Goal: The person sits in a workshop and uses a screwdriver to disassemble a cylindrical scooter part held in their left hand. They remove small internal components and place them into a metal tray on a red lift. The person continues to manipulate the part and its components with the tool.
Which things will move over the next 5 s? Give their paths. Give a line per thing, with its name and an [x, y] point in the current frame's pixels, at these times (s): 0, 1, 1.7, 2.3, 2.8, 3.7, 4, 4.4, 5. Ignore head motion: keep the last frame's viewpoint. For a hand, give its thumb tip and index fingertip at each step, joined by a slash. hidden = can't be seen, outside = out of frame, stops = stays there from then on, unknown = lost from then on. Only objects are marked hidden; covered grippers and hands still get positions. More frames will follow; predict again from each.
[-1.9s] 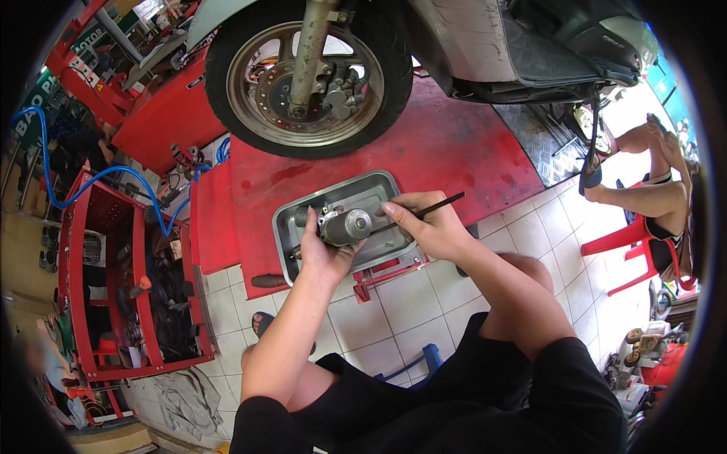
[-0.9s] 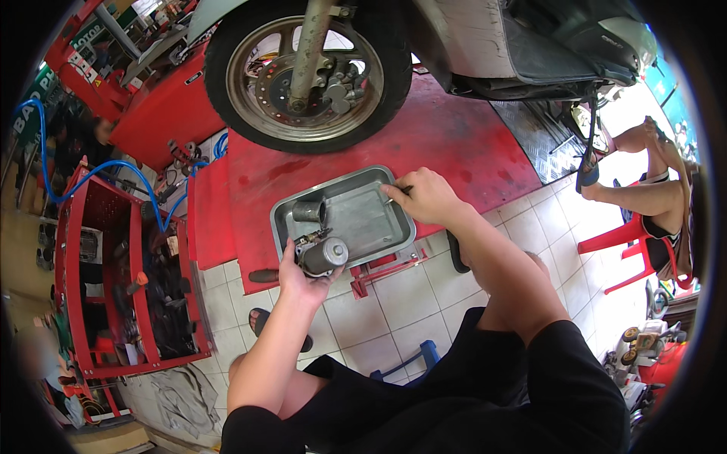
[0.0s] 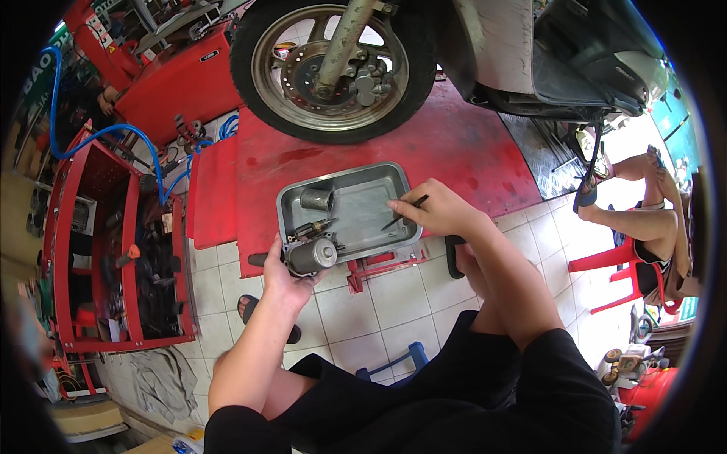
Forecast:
black T-handle wrench: [407, 211] [419, 209] [419, 212] [424, 208] [420, 215] [421, 216] [421, 217] [425, 211] [418, 216]
right hand: [394, 205]/[404, 213] [406, 207]/[420, 209] [406, 213]/[417, 212] [410, 210]/[423, 210] [407, 215]/[416, 212] [409, 217]/[421, 216] [410, 219]/[422, 218] [413, 213]/[425, 213] [405, 221]/[416, 220]

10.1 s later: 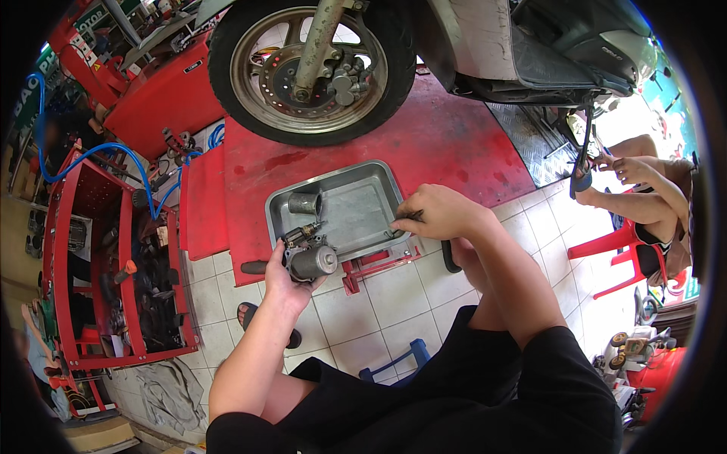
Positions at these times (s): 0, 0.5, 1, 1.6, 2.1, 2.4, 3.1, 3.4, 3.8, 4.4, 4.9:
black T-handle wrench: [409, 217] [407, 213] [378, 228] [366, 244] [364, 244] [371, 260] [385, 214] [410, 208] [417, 208] [425, 201] [425, 213]
cylindrical metal starter motor housing: [315, 262] [314, 261] [292, 262] [301, 265] [303, 258] [303, 255] [327, 241] [352, 228] [363, 223] [367, 227] [371, 228]
silver starter motor end cap: [293, 260] [292, 259] [275, 242] [278, 247] [280, 242] [276, 247] [305, 228] [333, 213] [347, 209] [351, 212] [356, 215]
left hand: [280, 240]/[303, 240] [281, 243]/[305, 239] [255, 225]/[284, 220] [255, 231]/[288, 223] [253, 228]/[286, 219] [251, 232]/[285, 222] [287, 209]/[316, 210] [319, 192]/[348, 198] [333, 188]/[360, 193] [339, 191]/[364, 199] [346, 194]/[370, 203]
right hand: [398, 226]/[406, 221] [395, 222]/[402, 218] [399, 203]/[385, 229] [370, 242]/[366, 246] [370, 239]/[364, 245] [363, 259]/[340, 249] [365, 209]/[369, 208] [394, 214]/[393, 201] [395, 199]/[398, 198] [406, 198]/[409, 198] [410, 210]/[411, 208]

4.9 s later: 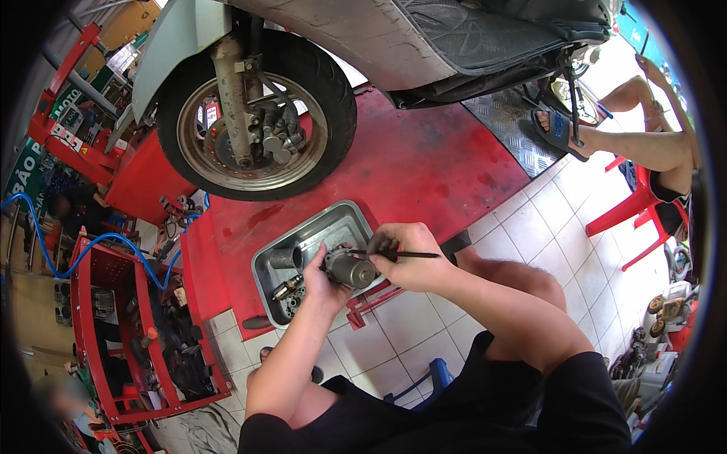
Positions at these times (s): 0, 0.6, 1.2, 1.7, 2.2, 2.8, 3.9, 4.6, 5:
black T-handle wrench: [392, 253] [399, 257] [402, 254] [402, 245] [402, 255] [401, 265] [376, 257] [373, 254] [385, 244]
cylindrical metal starter motor housing: [352, 270] [355, 270] [354, 272] [353, 272] [354, 271] [352, 270] [300, 308] [279, 338] [282, 336]
silver starter motor end cap: [335, 260] [338, 259] [337, 260] [338, 260] [338, 259] [336, 259] [283, 299] [259, 331] [263, 328]
left hand: [321, 242]/[348, 245] [325, 240]/[352, 242] [324, 240]/[352, 243] [324, 241]/[351, 243] [323, 241]/[351, 243] [323, 241]/[352, 243] [266, 285]/[288, 279] [237, 313]/[263, 310] [241, 310]/[267, 310]
right hand: [374, 255]/[376, 250] [372, 254]/[375, 242] [375, 251]/[372, 246] [374, 250]/[372, 241] [371, 255]/[372, 247] [375, 258]/[376, 254] [360, 259]/[367, 259] [357, 259]/[365, 255] [372, 246]/[381, 243]

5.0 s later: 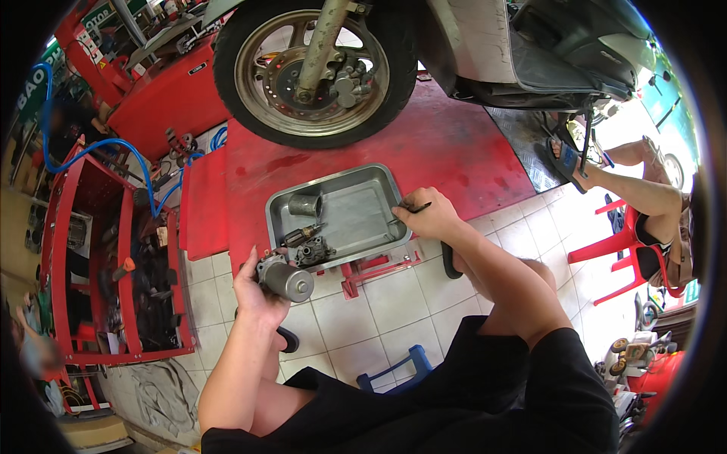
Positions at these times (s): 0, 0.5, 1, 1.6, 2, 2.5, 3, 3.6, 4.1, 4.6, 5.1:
black T-handle wrench: [409, 212] [415, 216] [426, 213] [430, 211] [437, 206] [412, 213] [421, 211] [382, 188] [334, 217] [331, 239] [361, 198]
cylindrical metal starter motor housing: [290, 283] [295, 280] [295, 280] [296, 279] [298, 280] [300, 280] [300, 281] [301, 278] [307, 304] [314, 268] [344, 244]
silver starter motor end cap: [270, 270] [276, 267] [276, 267] [277, 266] [277, 269] [280, 268] [281, 270] [282, 263] [283, 292] [284, 268] [259, 246]
left hand: [250, 247]/[280, 251] [257, 245]/[285, 249] [258, 245]/[286, 249] [260, 245]/[287, 247] [259, 245]/[287, 248] [261, 245]/[290, 248] [262, 246]/[291, 249] [254, 243]/[289, 241] [251, 278]/[289, 265] [249, 250]/[282, 234] [222, 233]/[251, 221]
right hand: [398, 210]/[404, 211] [403, 216]/[413, 217] [409, 216]/[419, 215] [414, 211]/[424, 211] [417, 205]/[428, 211] [397, 215]/[407, 212] [401, 215]/[414, 216] [394, 208]/[373, 189] [341, 226]/[325, 218] [317, 291]/[336, 259] [357, 252]/[368, 228]

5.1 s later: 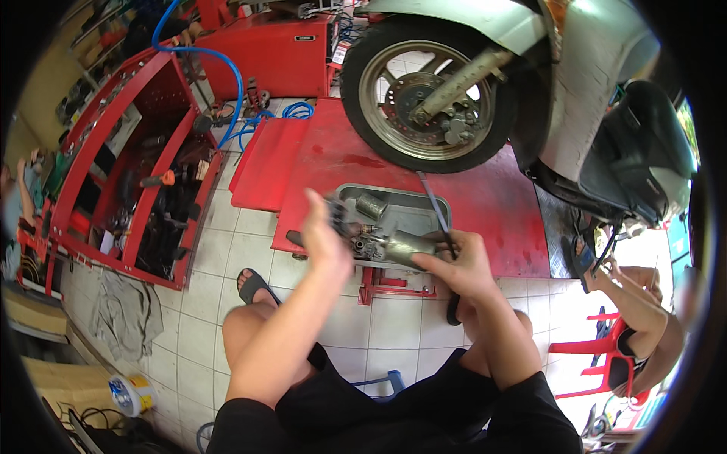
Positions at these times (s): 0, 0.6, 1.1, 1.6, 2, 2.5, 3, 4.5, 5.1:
black T-handle wrench: [440, 218] [461, 215] [453, 239] [477, 217] [495, 224] [472, 226] [423, 233] [581, 225] [512, 228]
cylindrical metal starter motor housing: [409, 249] [431, 222] [425, 230] [443, 216] [463, 227] [443, 237] [414, 258] [558, 220] [509, 214]
silver starter motor end cap: [337, 218] [314, 224] [349, 222] [391, 234] [391, 240] [416, 244] stops
motor armature with shaft: [376, 239] [411, 211] [405, 215] [422, 197] [442, 210] [417, 223] [390, 261] [307, 198] [345, 209]
left hand: [304, 190]/[333, 194] [288, 201]/[315, 203] [324, 190]/[354, 204] [406, 222]/[394, 229] [407, 236]/[394, 228] [411, 242]/[407, 212] [392, 268]/[383, 259] [284, 207]/[299, 228] [324, 214]/[342, 236]
right hand: [421, 259]/[431, 245] [442, 226]/[447, 230] [435, 229]/[443, 240] [466, 218]/[462, 228] [481, 226]/[471, 232] [462, 227]/[458, 239] [427, 236]/[417, 248] [573, 213]/[558, 218] [529, 208]/[513, 213]

